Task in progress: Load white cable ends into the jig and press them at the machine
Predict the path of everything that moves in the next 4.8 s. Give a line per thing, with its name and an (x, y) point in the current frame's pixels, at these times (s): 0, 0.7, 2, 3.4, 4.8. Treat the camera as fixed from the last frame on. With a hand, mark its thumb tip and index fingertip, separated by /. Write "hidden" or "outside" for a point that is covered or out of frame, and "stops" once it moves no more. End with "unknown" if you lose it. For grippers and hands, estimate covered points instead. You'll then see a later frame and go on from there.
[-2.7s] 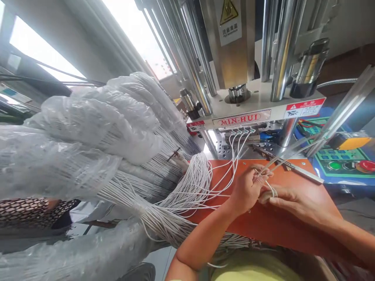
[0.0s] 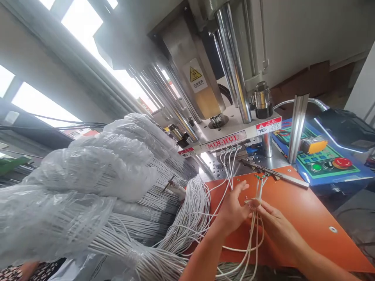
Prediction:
bunch of white cables with green connector ends: (257, 215) (241, 217) (251, 230) (247, 223) (246, 221)
long metal jig bar: (275, 173) (267, 171) (261, 180) stops
left hand: (260, 205)/(249, 185) (252, 186)/(251, 187) (264, 197)/(268, 200) (255, 189)/(257, 190) (246, 183)/(247, 186)
right hand: (255, 204)/(244, 205) (290, 179)/(284, 177) (270, 197)/(266, 193) (265, 197)/(267, 193) (265, 198)/(265, 191)

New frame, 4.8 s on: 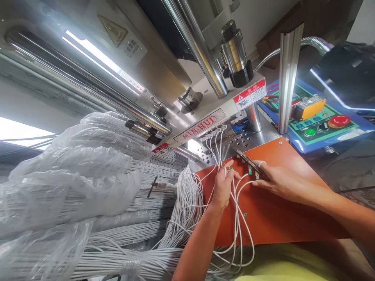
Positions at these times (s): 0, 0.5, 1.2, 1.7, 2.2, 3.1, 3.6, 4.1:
long metal jig bar: (252, 165) (252, 164) (252, 163) (252, 164) (251, 163) (252, 163) (252, 163) (247, 171)
left hand: (234, 169)/(236, 172) (245, 169)/(243, 174) (246, 167)/(244, 170) (244, 165)/(244, 169) (219, 162)/(224, 167) (236, 162)/(240, 163) (235, 162)/(239, 161) (241, 165)/(249, 154)
right hand: (256, 182)/(256, 173) (256, 182)/(256, 173) (257, 181)/(258, 174) (256, 181)/(258, 174) (256, 181)/(258, 173) (257, 181)/(254, 170) (256, 180)/(256, 173) (266, 181)/(264, 168)

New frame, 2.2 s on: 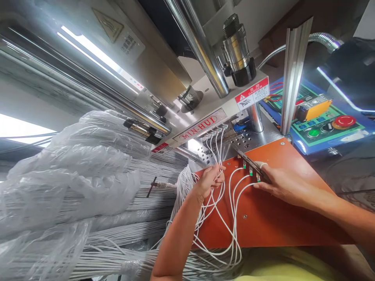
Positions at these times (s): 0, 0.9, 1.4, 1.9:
long metal jig bar: (253, 165) (253, 165) (253, 165) (248, 173)
left hand: (220, 163)/(224, 168) (237, 163)/(240, 163) (235, 162)/(240, 162) (242, 166)/(250, 155)
right hand: (257, 182)/(259, 174) (258, 183)/(255, 171) (257, 181)/(257, 174) (266, 182)/(265, 169)

